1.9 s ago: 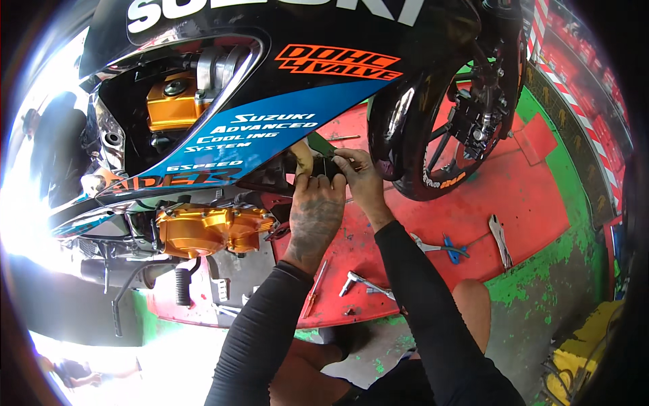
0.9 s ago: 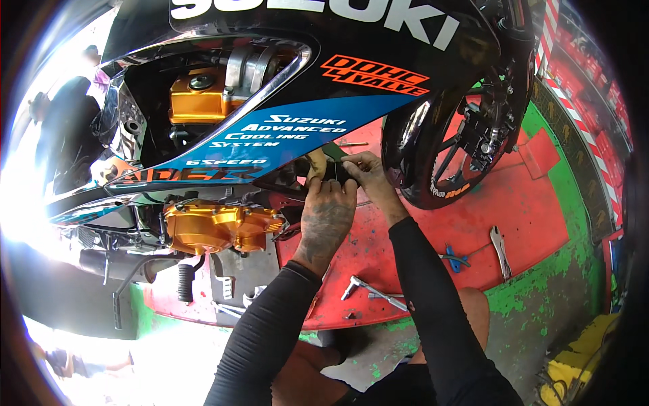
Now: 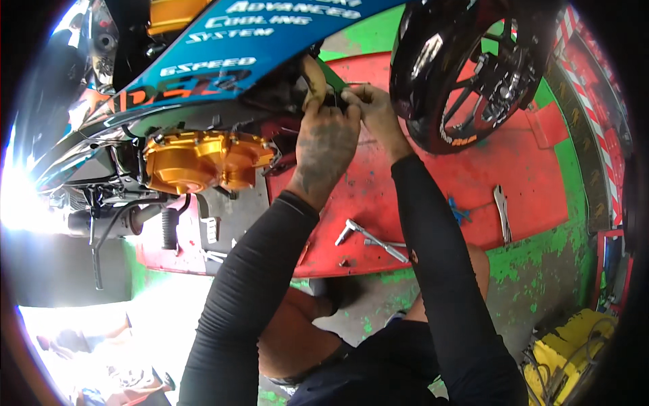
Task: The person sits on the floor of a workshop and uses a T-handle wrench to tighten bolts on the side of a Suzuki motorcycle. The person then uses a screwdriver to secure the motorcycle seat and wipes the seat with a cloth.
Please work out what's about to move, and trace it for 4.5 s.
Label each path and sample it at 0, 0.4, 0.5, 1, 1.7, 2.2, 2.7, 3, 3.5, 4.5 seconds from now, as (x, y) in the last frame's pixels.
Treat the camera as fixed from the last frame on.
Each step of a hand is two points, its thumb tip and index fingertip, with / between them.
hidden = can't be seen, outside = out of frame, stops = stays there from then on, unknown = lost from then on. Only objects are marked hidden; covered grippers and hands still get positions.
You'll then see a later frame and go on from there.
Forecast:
motorcycle front wheel: (477, 81) (477, 81) (477, 81) (477, 81) (477, 81) (477, 81) (477, 81) (477, 81) (487, 73) (533, 116)
left hand: (347, 121)/(345, 118) (345, 122)/(344, 121) (345, 123)/(344, 122) (345, 126)/(343, 126) (345, 128)/(343, 126) (344, 129)/(343, 126) (347, 131)/(345, 123) (361, 152)/(363, 132) (344, 228)/(345, 192) (308, 216)/(307, 179)
right hand: (343, 91)/(343, 92) (343, 92)/(343, 90) (343, 93)/(342, 91) (347, 90)/(345, 89) (343, 92)/(348, 97) (344, 95)/(346, 96) (345, 96)/(345, 99) (349, 92)/(348, 99) (418, 137)/(439, 105) (352, 158)/(362, 136)

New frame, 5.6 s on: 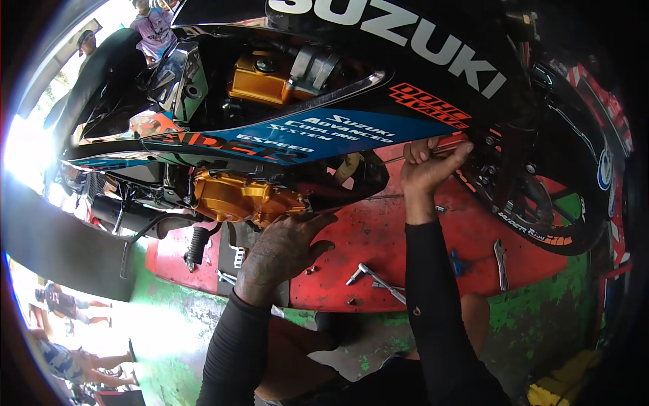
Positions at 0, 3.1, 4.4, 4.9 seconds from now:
red-handled screwdriver: (430, 149) hidden hidden (411, 155)
left hand: (331, 248)/(332, 218) (337, 227)/(333, 199) (325, 241)/(323, 215) (320, 249)/(319, 223)

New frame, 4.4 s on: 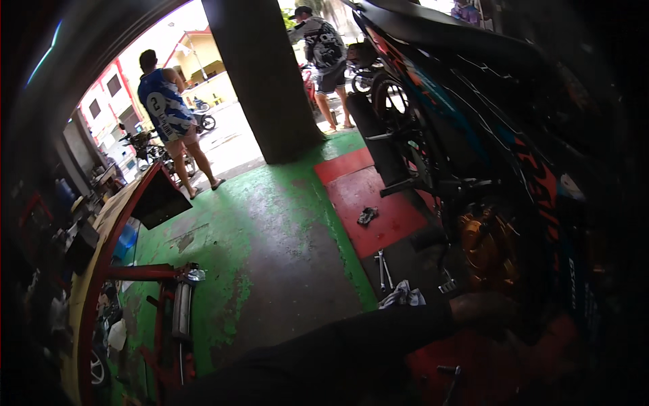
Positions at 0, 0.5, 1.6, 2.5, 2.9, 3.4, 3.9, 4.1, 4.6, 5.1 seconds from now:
red-handled screwdriver: hidden (563, 343) (418, 357) (407, 345) (407, 345) (407, 345) (407, 345) (407, 345) (407, 345) hidden
small silver bolt: hidden hidden (438, 333) (438, 333) (444, 319) (433, 328) (446, 306) (486, 188) (497, 174) (498, 173)
left hand: (499, 339)/(514, 324) (495, 341)/(507, 325) (504, 286)/(507, 281) (381, 310)/(385, 306) (395, 328)/(399, 325) (402, 328)/(409, 321) (431, 310)/(437, 300) (479, 216)/(478, 203) (496, 186)/(496, 177) (506, 176)/(499, 168)

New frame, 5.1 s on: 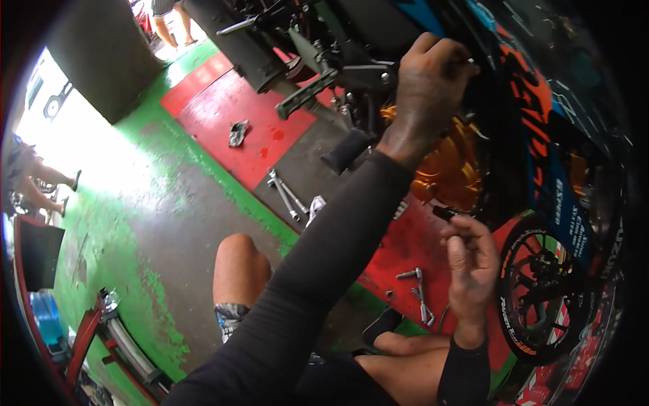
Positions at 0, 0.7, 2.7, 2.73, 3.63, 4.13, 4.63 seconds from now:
red-handled screwdriver: hidden hidden (319, 249) (299, 250) (441, 85) (439, 84) (458, 69)
left hand: (476, 66)/(466, 54) (345, 257)/(347, 253) (312, 258)/(302, 243) (311, 263)/(301, 243) (410, 110)/(408, 96) (424, 122)/(414, 87) (444, 113)/(457, 72)
right hand: (451, 239)/(453, 221) (508, 214)/(489, 209) (393, 237)/(389, 220) (402, 220)/(396, 204) (461, 77)/(441, 76) (456, 70)/(432, 60) (455, 67)/(427, 56)

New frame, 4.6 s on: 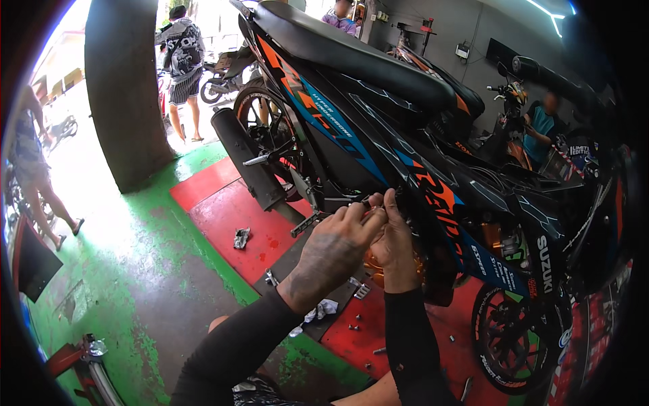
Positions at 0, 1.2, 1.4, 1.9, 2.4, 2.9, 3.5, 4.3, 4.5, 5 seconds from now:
red-handled screwdriver: (373, 209) hidden hidden hidden (373, 209) (373, 212) (358, 208) (370, 212) stops
left hand: (372, 230)/(378, 207) (350, 229)/(354, 210) (374, 229)/(380, 202) (376, 218)/(365, 200) (377, 216)/(365, 205) (373, 217)/(366, 217) (358, 218)/(353, 208) (362, 225)/(359, 212) (355, 223)/(373, 203) (369, 240)/(384, 213)
right hand: (390, 195)/(373, 191) (364, 202)/(350, 196) (389, 200)/(379, 190) (392, 194)/(373, 186) (389, 191)/(374, 184) (391, 192)/(377, 183) (382, 192)/(369, 185) (394, 190)/(382, 182) (391, 194)/(378, 187) (399, 194)/(386, 186)

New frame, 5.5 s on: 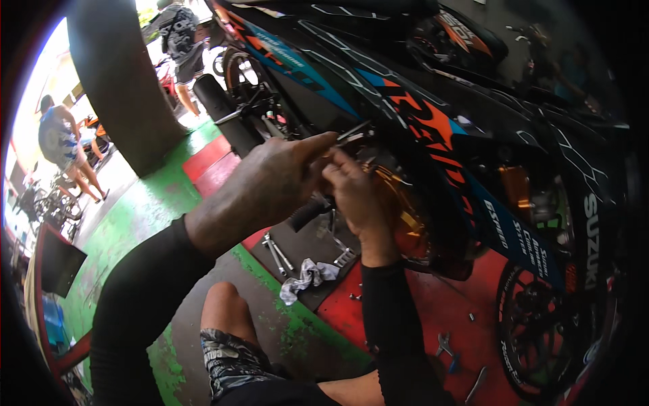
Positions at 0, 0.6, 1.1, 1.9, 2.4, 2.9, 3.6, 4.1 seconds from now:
red-handled screwdriver: (340, 138) (329, 146) (273, 322) (313, 300) (305, 312) (307, 316) (346, 330) (378, 320)
small silver bolt: (351, 298) (351, 298) (364, 298) (372, 298) (361, 301) (361, 293) (425, 284) (457, 263)
left hand: (330, 166)/(338, 134) (324, 160)/(327, 138) (258, 336)/(264, 329) (290, 314)/(299, 299) (280, 328)/(290, 311) (274, 338)/(284, 318) (314, 358)/(328, 328) (346, 353)/(352, 314)
right hand: (324, 163)/(312, 152) (334, 231)/(326, 224) (366, 300)/(373, 292) (366, 300)/(375, 297) (365, 309)/(366, 293) (365, 301)/(368, 287) (428, 297)/(432, 279) (451, 276)/(457, 262)

